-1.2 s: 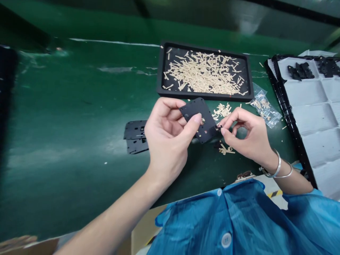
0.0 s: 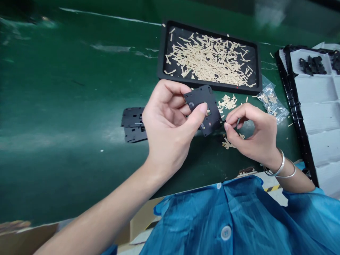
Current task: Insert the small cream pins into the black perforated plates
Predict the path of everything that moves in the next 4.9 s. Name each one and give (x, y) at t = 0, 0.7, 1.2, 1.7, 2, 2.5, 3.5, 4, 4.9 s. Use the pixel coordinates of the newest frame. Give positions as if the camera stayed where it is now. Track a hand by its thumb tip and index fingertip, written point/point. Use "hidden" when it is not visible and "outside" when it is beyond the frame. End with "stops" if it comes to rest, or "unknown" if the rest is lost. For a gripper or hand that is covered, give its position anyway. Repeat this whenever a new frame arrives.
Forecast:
right hand: (228, 125)/(232, 133) (226, 124)/(231, 128) (225, 124)/(230, 131) (226, 124)/(230, 128) (224, 124)/(229, 126) (224, 124)/(229, 125) (223, 125)/(229, 125) (222, 126)/(229, 125) (213, 127)/(223, 125)

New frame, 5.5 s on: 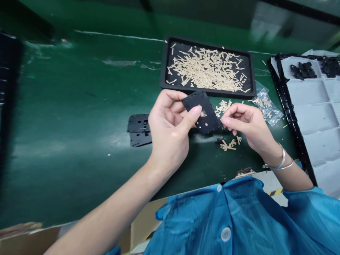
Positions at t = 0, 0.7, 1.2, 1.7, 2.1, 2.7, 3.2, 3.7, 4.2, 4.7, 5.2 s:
black perforated plate: (202, 113) (203, 114) (198, 113) (200, 120) (204, 116) (211, 127) (211, 127) (210, 128) (210, 128) (208, 128) (205, 134)
left hand: (207, 107)/(189, 103) (209, 108)/(190, 103) (206, 108)/(188, 106) (213, 112)/(193, 113) (213, 113)/(203, 111) (221, 125)/(226, 121) (228, 135)/(222, 112) (228, 136)/(222, 113) (228, 134)/(222, 112) (219, 128)/(216, 107) (222, 120)/(229, 106)
right hand: (216, 121)/(224, 123) (218, 122)/(224, 124) (215, 124)/(222, 126) (218, 135)/(224, 132) (221, 126)/(228, 124) (230, 117)/(231, 123) (230, 128)/(233, 125) (229, 126)/(234, 130) (226, 121)/(230, 124) (226, 130)/(204, 119) (225, 120)/(220, 121)

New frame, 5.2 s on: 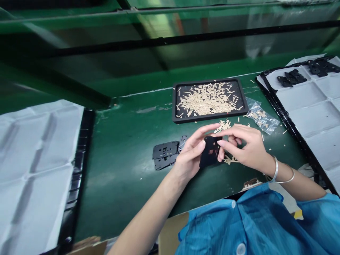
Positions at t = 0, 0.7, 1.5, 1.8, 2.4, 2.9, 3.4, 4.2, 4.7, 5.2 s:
black perforated plate: (211, 151) (214, 152) (229, 87) (235, 65) stops
small black clip: hidden hidden hidden hidden hidden hidden (226, 156) (218, 138) stops
left hand: (211, 142)/(220, 127) (213, 134)/(232, 133) (193, 123)/(192, 105) (202, 128)/(202, 113) (222, 140)/(224, 139) (220, 139)/(217, 144) (224, 156)/(220, 162) (219, 139)/(216, 145) (220, 141)/(217, 148) (217, 143)/(218, 150)
right hand: (219, 139)/(215, 140) (217, 143)/(220, 144) (231, 62)/(227, 54) (235, 113)/(232, 112) (225, 140)/(229, 141) (217, 139)/(222, 136) (217, 135)/(224, 130) (217, 141)/(219, 134) (218, 141)/(222, 142) (221, 139)/(220, 143)

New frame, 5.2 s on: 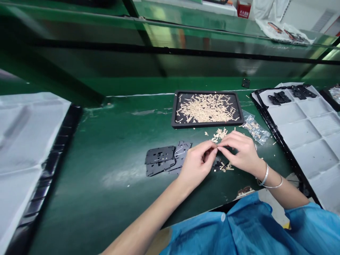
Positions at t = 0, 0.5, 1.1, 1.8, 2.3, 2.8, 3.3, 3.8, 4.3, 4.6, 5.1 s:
black perforated plate: (160, 154) (160, 154) (160, 154) (160, 154) (160, 154) (160, 154) (160, 154) (160, 154) (160, 154) (160, 154) (184, 159)
small black clip: (217, 146) (218, 146) (215, 144) (216, 146) (217, 145) (216, 148) (217, 152) (218, 149) (222, 153) (228, 142) (225, 144)
left hand: (216, 150)/(215, 157) (219, 149)/(216, 156) (217, 145)/(217, 149) (217, 147)/(216, 153) (217, 148)/(214, 156) (219, 146)/(213, 156) (222, 149)/(213, 160) (219, 145)/(215, 155) (225, 154)/(217, 155) (210, 147)/(202, 145) (185, 164)/(179, 160)
right hand: (219, 146)/(218, 150) (221, 144)/(219, 150) (218, 145)/(217, 146) (229, 133)/(226, 137) (223, 141)/(220, 146) (223, 141)/(223, 145) (220, 150)/(219, 155) (221, 148)/(222, 154) (220, 152)/(224, 154) (226, 142)/(231, 145) (222, 146)/(227, 146)

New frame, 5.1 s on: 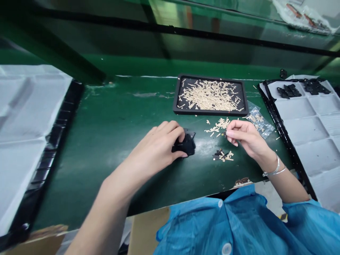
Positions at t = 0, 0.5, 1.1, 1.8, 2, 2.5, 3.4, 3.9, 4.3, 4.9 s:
black perforated plate: (183, 145) (201, 129) (207, 130) (203, 133) (203, 133) (201, 133) (200, 133) (200, 133) (201, 132) (202, 130)
small black clip: (226, 133) (223, 136) (221, 133) (217, 139) (218, 140) (218, 140) (218, 141) (217, 140) hidden hidden
left hand: (185, 150)/(179, 145) (205, 121)/(198, 125) (213, 129)/(206, 127) (210, 128)/(199, 129) stops
right hand: (224, 134)/(228, 136) (220, 136)/(226, 137) (224, 134)/(225, 137) (219, 142)/(223, 144) (218, 142)/(222, 143) (217, 142)/(222, 142) (218, 144)/(221, 143) (216, 141)/(221, 141) (209, 146)/(218, 141) (214, 139)/(221, 139)

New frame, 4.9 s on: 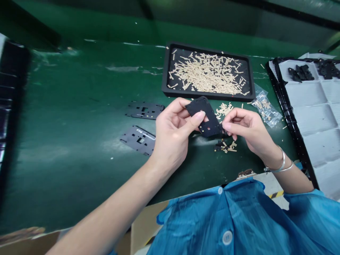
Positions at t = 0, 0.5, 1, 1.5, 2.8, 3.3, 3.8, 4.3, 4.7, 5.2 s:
black perforated plate: (205, 118) (207, 121) (204, 113) (220, 128) (218, 134) (220, 130) (215, 133) (217, 135) (218, 126) (207, 130)
left hand: (212, 113)/(198, 113) (217, 117)/(202, 113) (217, 115)/(209, 112) (225, 128)/(231, 134) (238, 141)/(227, 135) (226, 131)/(225, 133) (216, 124)/(224, 137) (224, 126)/(224, 139) (226, 124)/(227, 131) (214, 110)/(218, 125)
right hand: (218, 128)/(225, 128) (216, 140)/(224, 135) (215, 131)/(218, 128) (225, 126)/(228, 131) (227, 126)/(233, 130) (226, 127)/(232, 131) (222, 126)/(225, 135) (221, 131)/(224, 141) (223, 123)/(228, 119) (209, 120)/(219, 117)

